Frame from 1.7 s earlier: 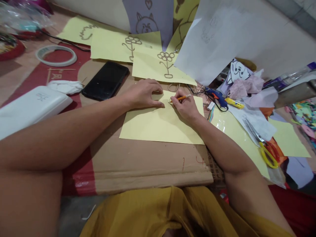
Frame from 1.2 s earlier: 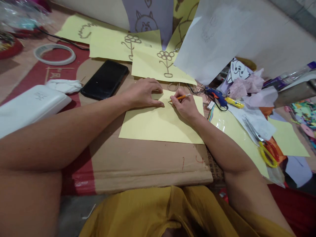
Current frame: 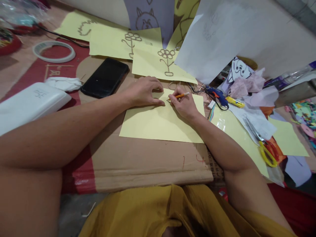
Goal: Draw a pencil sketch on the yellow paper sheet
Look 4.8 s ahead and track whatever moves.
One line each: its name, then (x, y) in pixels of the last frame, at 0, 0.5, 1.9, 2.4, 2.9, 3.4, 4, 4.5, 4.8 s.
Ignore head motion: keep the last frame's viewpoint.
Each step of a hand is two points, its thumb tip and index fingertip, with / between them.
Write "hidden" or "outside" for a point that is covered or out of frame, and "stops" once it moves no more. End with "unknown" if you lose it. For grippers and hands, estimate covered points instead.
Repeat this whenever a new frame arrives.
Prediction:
orange pencil: (179, 96) (178, 96) (176, 93) (175, 93) (176, 95) (178, 96) (180, 95) (207, 75) (214, 68)
right hand: (168, 96)/(173, 100) (167, 95)/(172, 98) (166, 91)/(171, 95) (165, 93)/(169, 96) (166, 94)/(171, 98) (168, 95)/(174, 100) (171, 94)/(176, 99) (198, 63)/(198, 71) (201, 57)/(197, 64)

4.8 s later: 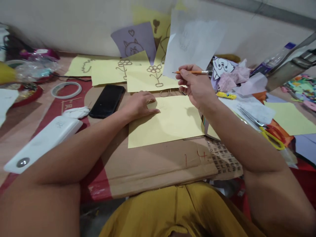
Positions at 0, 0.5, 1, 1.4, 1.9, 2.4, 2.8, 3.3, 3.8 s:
orange pencil: (193, 72) (191, 99) (183, 101) (175, 101) (166, 102) (151, 90) (156, 90) (146, 87) (171, 124)
small white eraser: (204, 102) (204, 102) (204, 102) (204, 102) (204, 102) (204, 102) (204, 102) (205, 100) (182, 90)
left hand: (160, 111)/(156, 103) (157, 99)/(156, 99) (154, 96)/(154, 97) (178, 118)/(175, 112) (172, 113)/(167, 116) (159, 98)/(159, 98) (164, 101)/(160, 103) (157, 92)/(156, 96) (168, 125)/(164, 126)
right hand: (178, 66)/(178, 72) (182, 95)/(181, 95) (177, 107)/(182, 89) (171, 109)/(175, 104) (170, 110)/(173, 103) (215, 81)/(215, 74) (245, 89)/(244, 88) (199, 101)/(203, 99) (177, 95)/(181, 92)

